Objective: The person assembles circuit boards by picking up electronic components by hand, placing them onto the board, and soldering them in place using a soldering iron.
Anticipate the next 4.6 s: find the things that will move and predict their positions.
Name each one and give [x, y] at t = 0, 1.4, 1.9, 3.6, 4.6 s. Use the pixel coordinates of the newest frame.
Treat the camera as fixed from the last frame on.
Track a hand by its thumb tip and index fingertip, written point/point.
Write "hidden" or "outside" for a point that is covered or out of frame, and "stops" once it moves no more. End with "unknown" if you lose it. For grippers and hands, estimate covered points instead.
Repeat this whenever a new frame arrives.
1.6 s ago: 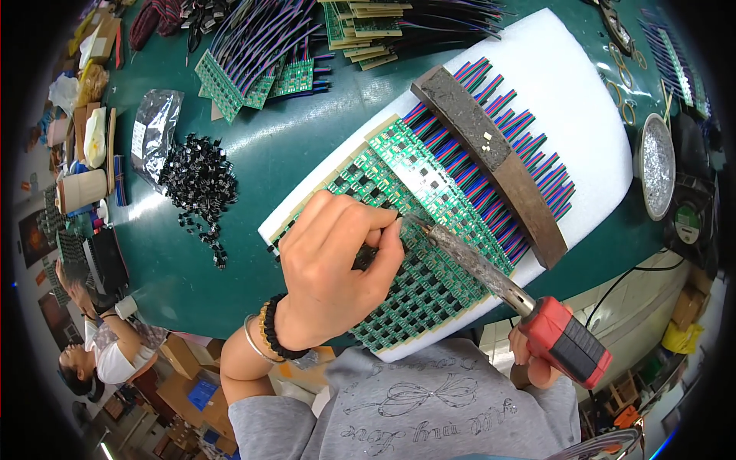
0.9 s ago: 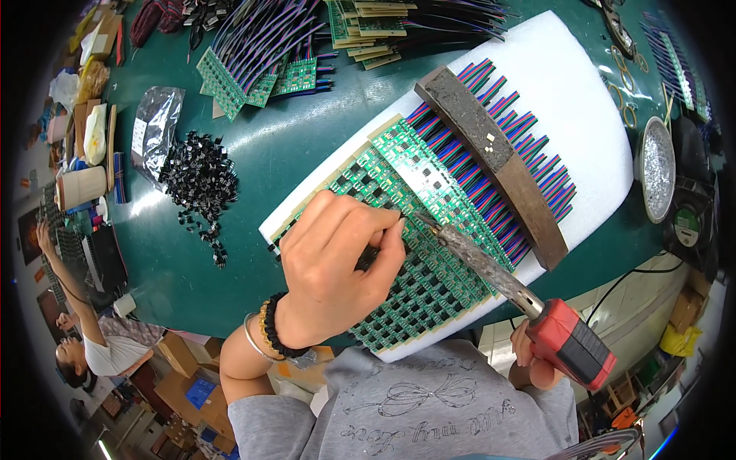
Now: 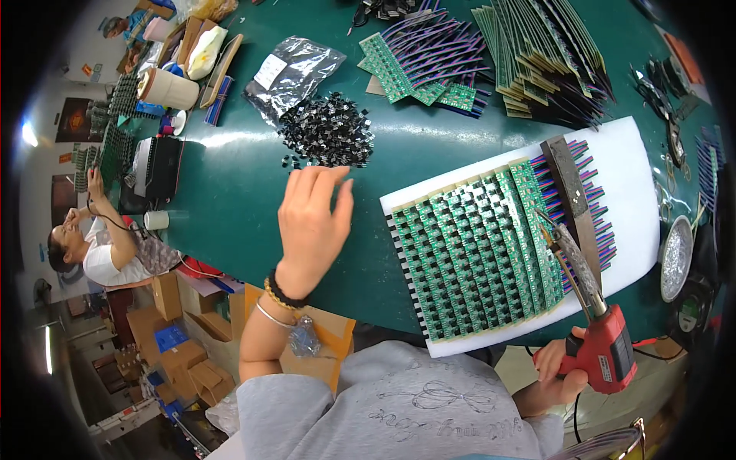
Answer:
red soldering gun: [603, 325] [591, 317] [594, 324] [563, 363] [606, 332]
left hand: [348, 186]/[346, 171] [503, 373]/[526, 356] [494, 336]/[512, 326] [489, 240]/[498, 238] [428, 197]/[428, 189]
right hand: [584, 384]/[580, 321] [514, 362]/[549, 321] [528, 358]/[563, 324] [531, 395]/[539, 393] [580, 392]/[582, 334]

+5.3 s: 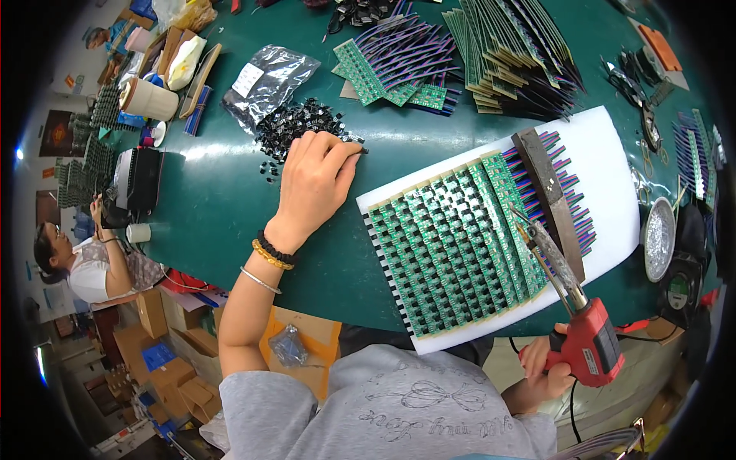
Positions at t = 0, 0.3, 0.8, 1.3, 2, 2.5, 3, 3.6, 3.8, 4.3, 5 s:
red soldering gun: [584, 314] [585, 313] [571, 293] [571, 301] [551, 365] [550, 368] [577, 360] [638, 350] [579, 358] [556, 348] [638, 339]
left hand: [352, 156]/[354, 149] [402, 223]/[410, 216] [498, 343]/[513, 334] [478, 321]/[498, 305] [470, 248]/[479, 243] [466, 244]/[477, 240] [473, 245]/[481, 242] [473, 243]/[476, 244] [474, 240]/[480, 241] [472, 246]/[474, 247] [468, 236]/[468, 232]
right hand: [564, 376]/[561, 318] [541, 358]/[561, 315] [509, 344]/[538, 304] [512, 351]/[545, 309] [521, 425]/[525, 374] [518, 430]/[523, 377] [545, 410]/[538, 382] [602, 405]/[612, 342] [561, 426]/[556, 352] [537, 399]/[532, 366] [592, 345]/[619, 336]

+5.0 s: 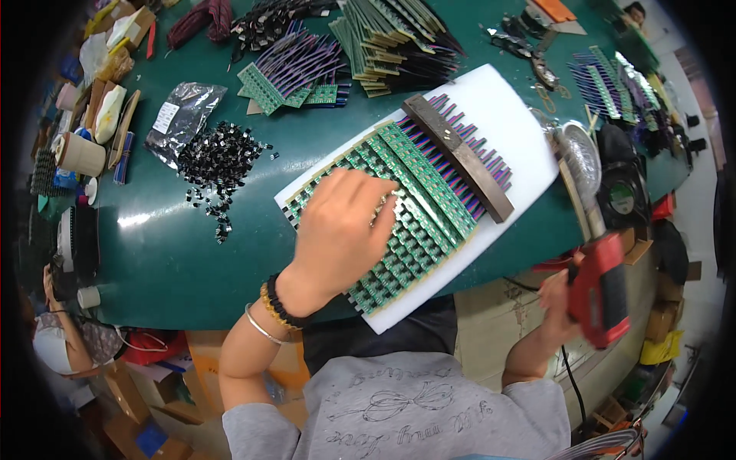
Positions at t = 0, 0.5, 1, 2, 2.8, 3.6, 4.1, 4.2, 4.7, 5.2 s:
red soldering gun: [600, 246] [706, 135] [572, 80] [567, 85] [583, 104] [468, 197] [488, 202] [492, 202] [505, 236] [525, 241]
small black electronic component: [274, 155] [274, 155] [274, 155] [274, 155] [280, 154] [354, 232] [426, 304] [423, 304] [410, 268] [399, 237]
left hand: [388, 200]/[387, 195] [308, 275]/[308, 271] [303, 282]/[304, 279] [330, 288]/[303, 241] [270, 177]/[270, 159] [400, 310]/[414, 302] [407, 308]/[421, 293] [406, 308]/[419, 292] [399, 331]/[431, 304] [436, 317]/[453, 294]
right hand: [557, 271]/[580, 252] [688, 146]/[664, 143] [578, 102]/[552, 94] [573, 109]/[551, 108] [589, 142]/[569, 127] [430, 293]/[436, 224] [416, 307]/[442, 219] [410, 314]/[443, 223] [415, 324]/[458, 248] [450, 318]/[492, 249]

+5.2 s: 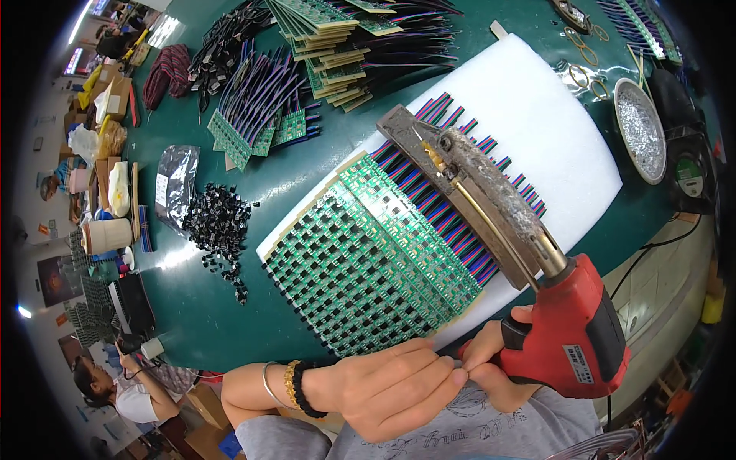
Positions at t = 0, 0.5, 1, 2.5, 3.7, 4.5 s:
red soldering gun: [566, 279] [594, 319] [568, 353] [548, 361] [551, 303] [542, 289]
small black electronic component: [393, 311] [384, 273] [396, 271] hidden hidden hidden
left hand: [441, 388]/[457, 372] [377, 282]/[374, 273] [386, 278]/[385, 273] unknown
right hand: [469, 371]/[518, 300] [554, 403]/[555, 303] [558, 425]/[539, 346] [524, 411]/[527, 370] [574, 388]/[524, 316] [560, 372]/[518, 343]

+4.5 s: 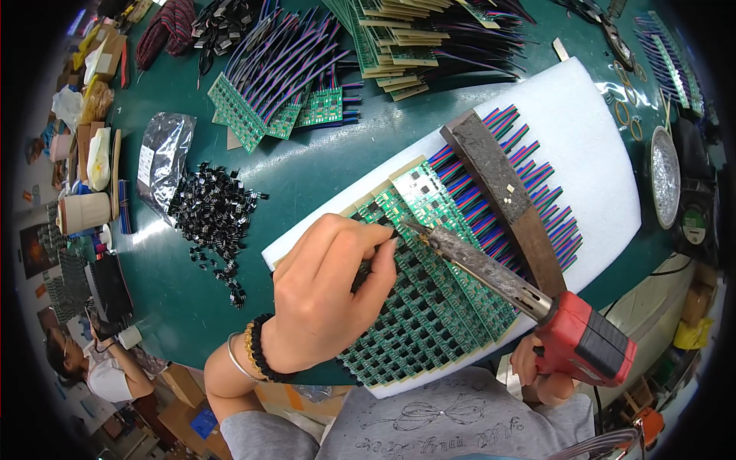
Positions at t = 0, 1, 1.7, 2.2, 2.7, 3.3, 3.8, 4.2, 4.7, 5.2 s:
red soldering gun: [559, 314] [589, 316] [577, 303] [515, 277] [559, 286] [574, 374] [546, 368] [548, 376] [576, 352] [575, 331]
left hand: [382, 246]/[382, 235] [261, 200]/[261, 194] [258, 189]/[261, 179] [439, 408]/[469, 413] [451, 404]/[469, 395] [420, 298]/[434, 301] [421, 301]/[432, 301] [420, 302]/[433, 300] [418, 301]/[430, 301] [250, 205]/[246, 206]
right hand: [570, 395]/[527, 361] [583, 397]/[561, 327] [565, 385]/[540, 319] [469, 378]/[483, 310] [486, 372]/[516, 328] [533, 431]/[534, 369] [543, 424]/[526, 407] [520, 427]/[519, 396] [547, 427]/[539, 359] [563, 397]/[548, 335]

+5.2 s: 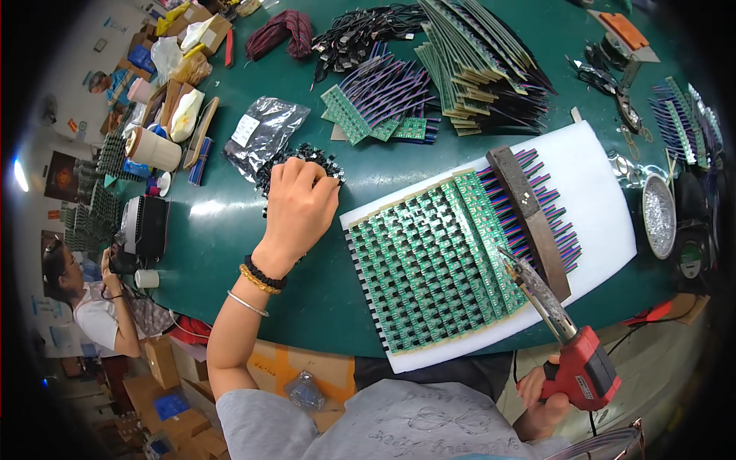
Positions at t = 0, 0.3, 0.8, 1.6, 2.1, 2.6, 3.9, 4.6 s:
red soldering gun: [577, 344] [575, 340] [567, 331] [557, 291] [554, 288] [538, 291] [551, 404] [588, 351]
small black electronic component: hidden hidden hidden hidden [492, 359] hidden [475, 288] hidden
left hand: [333, 187]/[331, 185] [333, 187]/[331, 185] [335, 183]/[336, 177] [470, 361]/[498, 349] [458, 373]/[484, 354] [458, 350]/[478, 340] [457, 292]/[466, 288] [363, 228]/[366, 213]
right hand: [565, 405]/[553, 351] [563, 403]/[554, 346] [556, 395]/[551, 340] [491, 359]/[527, 307] [490, 364]/[522, 314] [493, 367]/[496, 349] [548, 425]/[527, 419] [568, 410]/[565, 352]

